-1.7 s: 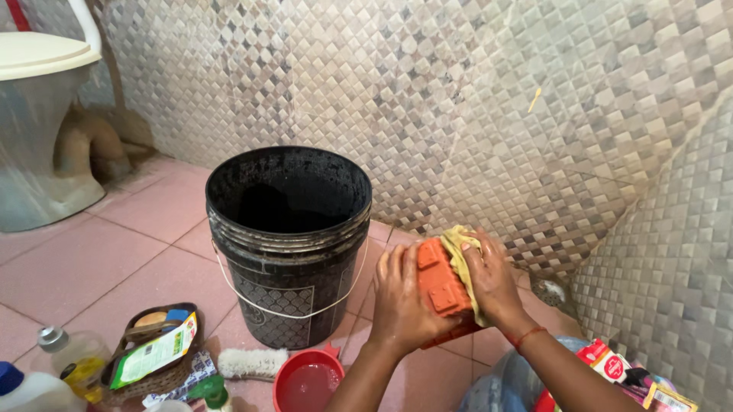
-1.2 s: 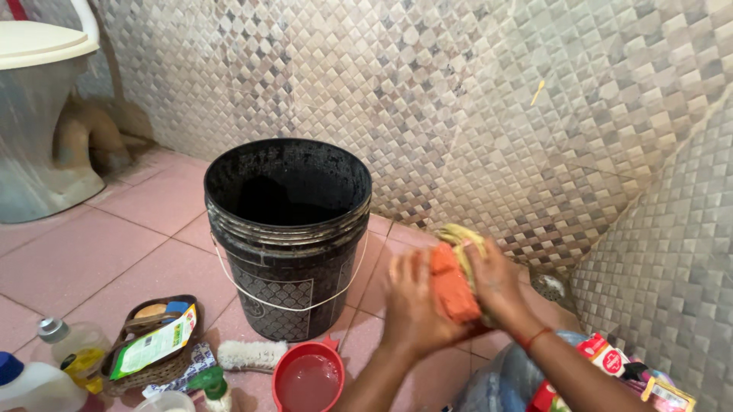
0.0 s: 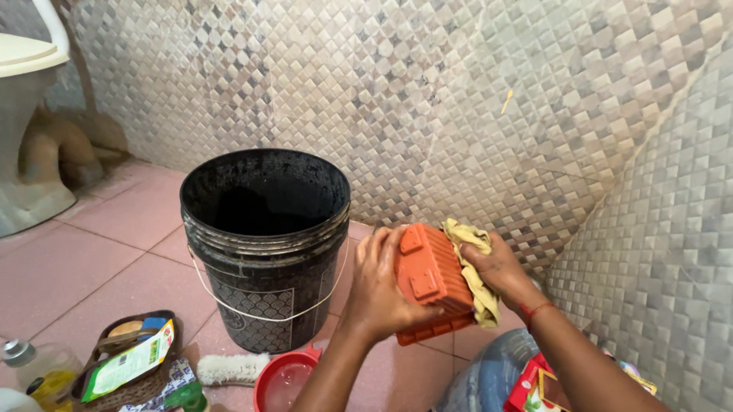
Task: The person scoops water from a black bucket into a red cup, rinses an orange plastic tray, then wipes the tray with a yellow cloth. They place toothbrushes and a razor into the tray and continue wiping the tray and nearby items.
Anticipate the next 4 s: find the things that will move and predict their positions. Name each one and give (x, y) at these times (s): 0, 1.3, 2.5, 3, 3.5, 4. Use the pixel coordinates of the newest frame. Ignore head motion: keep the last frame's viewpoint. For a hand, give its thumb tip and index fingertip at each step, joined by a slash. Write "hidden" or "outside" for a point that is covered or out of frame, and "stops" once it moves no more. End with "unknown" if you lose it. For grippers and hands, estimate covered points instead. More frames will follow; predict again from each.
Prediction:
orange plastic tray: (433, 282) (396, 345) (417, 303) (424, 289) (444, 266) (447, 296)
yellow cloth: (472, 268) (448, 314) (434, 282) (468, 273) (421, 266) (433, 275)
left hand: (443, 312)/(400, 227) (417, 380)/(402, 344) (400, 303)/(397, 310) (395, 274)/(403, 281) (404, 246)/(409, 260) (416, 268)/(419, 281)
right hand: (463, 245)/(468, 240) (441, 300)/(451, 299) (428, 278)/(435, 267) (462, 265)/(466, 258) (421, 302)/(420, 267) (440, 295)/(441, 270)

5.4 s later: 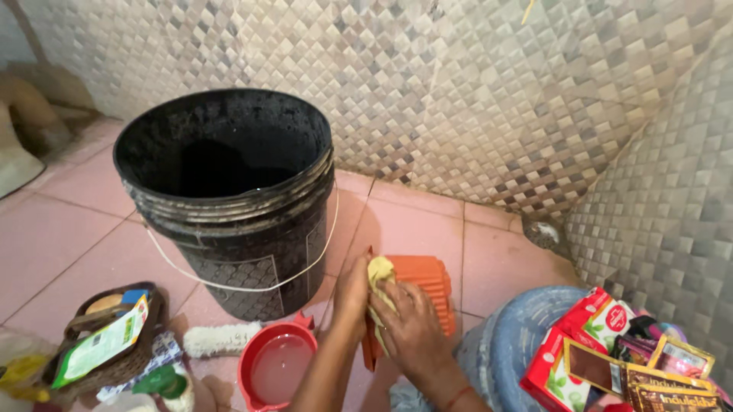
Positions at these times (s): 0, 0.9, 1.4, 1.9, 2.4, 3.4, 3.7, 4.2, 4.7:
orange plastic tray: (415, 295) (392, 282) (412, 297) (423, 303) (429, 279) (357, 306) (396, 308) (383, 312) (380, 310)
yellow cloth: (380, 288) (419, 294) (434, 298) (442, 303) (454, 295) (382, 291) (427, 286) (417, 307) (418, 315)
left hand: (366, 248)/(386, 258) (398, 283)/(400, 282) (414, 282)/(407, 287) (423, 283)/(416, 288) (446, 292)/(444, 282) (400, 218)/(372, 242) (417, 249)/(396, 265) (387, 254)/(372, 280) (380, 246)/(371, 272)
right hand: (383, 320)/(374, 288) (422, 262)/(431, 240) (439, 261)/(444, 251) (451, 267)/(455, 265) (463, 252)/(466, 251) (397, 233)/(392, 229) (431, 239)/(422, 251) (413, 252)/(406, 264) (415, 253)/(408, 258)

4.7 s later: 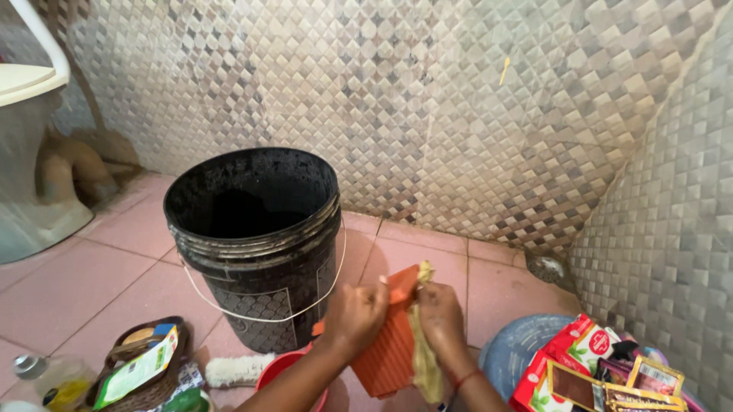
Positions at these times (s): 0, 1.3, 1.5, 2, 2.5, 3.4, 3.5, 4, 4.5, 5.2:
orange plastic tray: (385, 336) (366, 332) (353, 338) (359, 342) (369, 339) (357, 340) (359, 335) (388, 340) (386, 341) (389, 312)
yellow cloth: (424, 346) (402, 349) (386, 352) (391, 345) (414, 331) (390, 314) (395, 313) (424, 303) (419, 286) (410, 287)
left hand: (384, 278)/(378, 302) (356, 265)/(348, 296) (357, 267)/(353, 288) (360, 268)/(356, 292) (363, 273)/(358, 296) (362, 271)/(352, 296) (362, 271)/(354, 293) (380, 269)/(373, 291) (397, 259)/(385, 286) (380, 253)/(374, 279)
right hand: (419, 286)/(413, 292) (396, 287)/(393, 265) (382, 301)/(380, 277) (384, 294)/(381, 276) (401, 295)/(393, 278) (395, 303)/(382, 283) (396, 302)/(385, 280) (407, 293)/(409, 277) (399, 297)/(398, 281) (403, 277)/(403, 260)

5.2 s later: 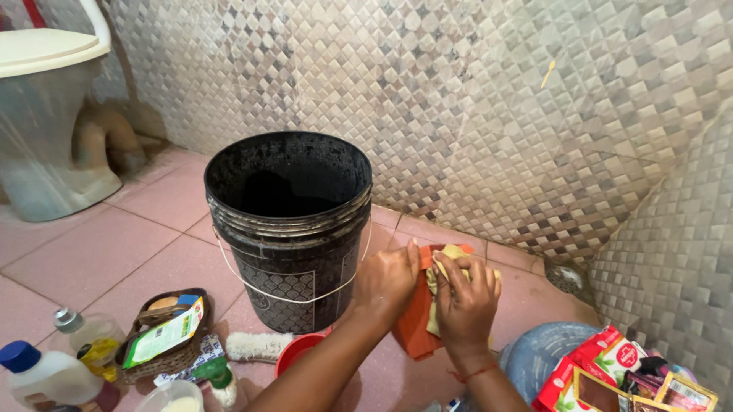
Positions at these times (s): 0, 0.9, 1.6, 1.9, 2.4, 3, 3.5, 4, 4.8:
orange plastic tray: (419, 304) (409, 303) (380, 291) (386, 298) (394, 304) (403, 297) (400, 303) (403, 304) (426, 288)
yellow cloth: (444, 282) (430, 290) (420, 295) (428, 292) (437, 289) (452, 275) (393, 225) (409, 255) (473, 274)
left hand: (416, 245)/(405, 270) (406, 229)/(406, 257) (371, 201)/(378, 225) (367, 202)/(375, 227) (375, 211)/(380, 234) (370, 209)/(378, 234) (373, 219)/(377, 233) (369, 218)/(379, 234) (373, 217)/(385, 235)
right hand: (438, 270)/(440, 254) (432, 249)/(424, 237) (410, 239)/(404, 219) (409, 242)/(406, 223) (418, 243)/(411, 231) (427, 238)/(425, 228) (403, 243)/(400, 234) (402, 246)/(400, 236) (457, 242)/(457, 233)

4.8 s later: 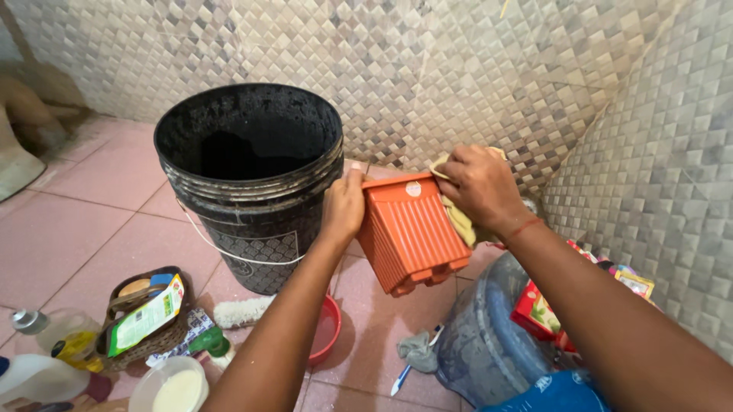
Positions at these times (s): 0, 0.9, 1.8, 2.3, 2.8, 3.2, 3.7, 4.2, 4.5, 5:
orange plastic tray: (412, 231) (395, 229) (395, 236) (407, 239) (393, 246) (391, 249) (394, 251) (397, 244) (390, 252) (390, 250)
yellow cloth: (458, 213) (435, 206) (426, 211) (432, 154) (405, 165) (397, 190) (398, 200) (428, 206) (444, 228) (413, 210)
left hand: (356, 168)/(368, 185) (354, 155)/(358, 184) (345, 166)/(357, 185) (403, 170)/(397, 156) (378, 162)/(374, 166) (365, 170)/(362, 182) (360, 171)/(361, 187) (353, 168)/(354, 188) (339, 183)/(352, 194) (372, 171)/(369, 196)
right hand: (441, 185)/(441, 176) (409, 173)/(411, 170) (409, 177)/(414, 168) (404, 180)/(404, 161) (397, 188)/(394, 172) (393, 192)/(390, 176) (392, 193)/(388, 179) (403, 188)/(404, 175) (413, 204)/(415, 191) (389, 193)/(394, 175)

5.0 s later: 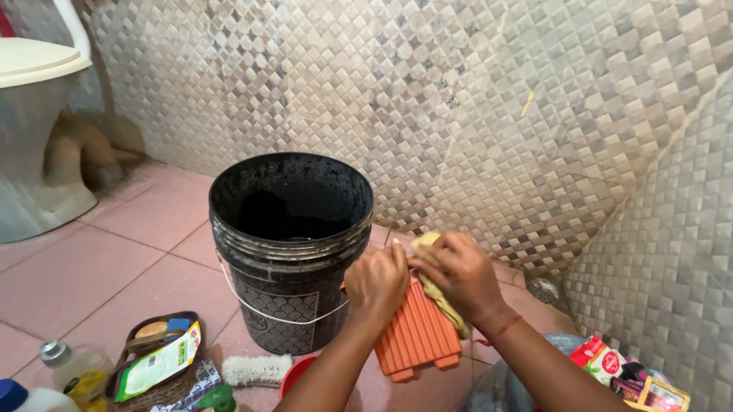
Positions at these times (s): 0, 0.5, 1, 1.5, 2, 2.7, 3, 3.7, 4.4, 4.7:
orange plastic tray: (412, 323) (419, 326) (407, 331) (407, 314) (409, 315) (389, 278) (401, 291) (399, 294) (379, 310) (385, 309)
yellow cloth: (438, 286) (433, 279) (422, 292) (428, 283) (444, 287) (387, 299) (449, 305) (447, 313) (423, 279) (415, 301)
left hand: (399, 244)/(393, 267) (383, 249)/(383, 270) (396, 238)/(397, 265) (366, 229)/(381, 251) (362, 237)/(376, 257) (335, 218)/(354, 236) (347, 219)/(353, 248) (330, 244)/(353, 247) (363, 226)/(368, 251) (362, 226)/(370, 247)
right hand: (415, 267)/(421, 251) (421, 257)/(431, 253) (409, 258)/(415, 250) (412, 266)/(415, 254) (421, 266)/(437, 263) (395, 307)/(391, 286) (449, 248)/(452, 242) (458, 258)/(445, 259) (392, 292)/(398, 262) (401, 279)/(402, 260)

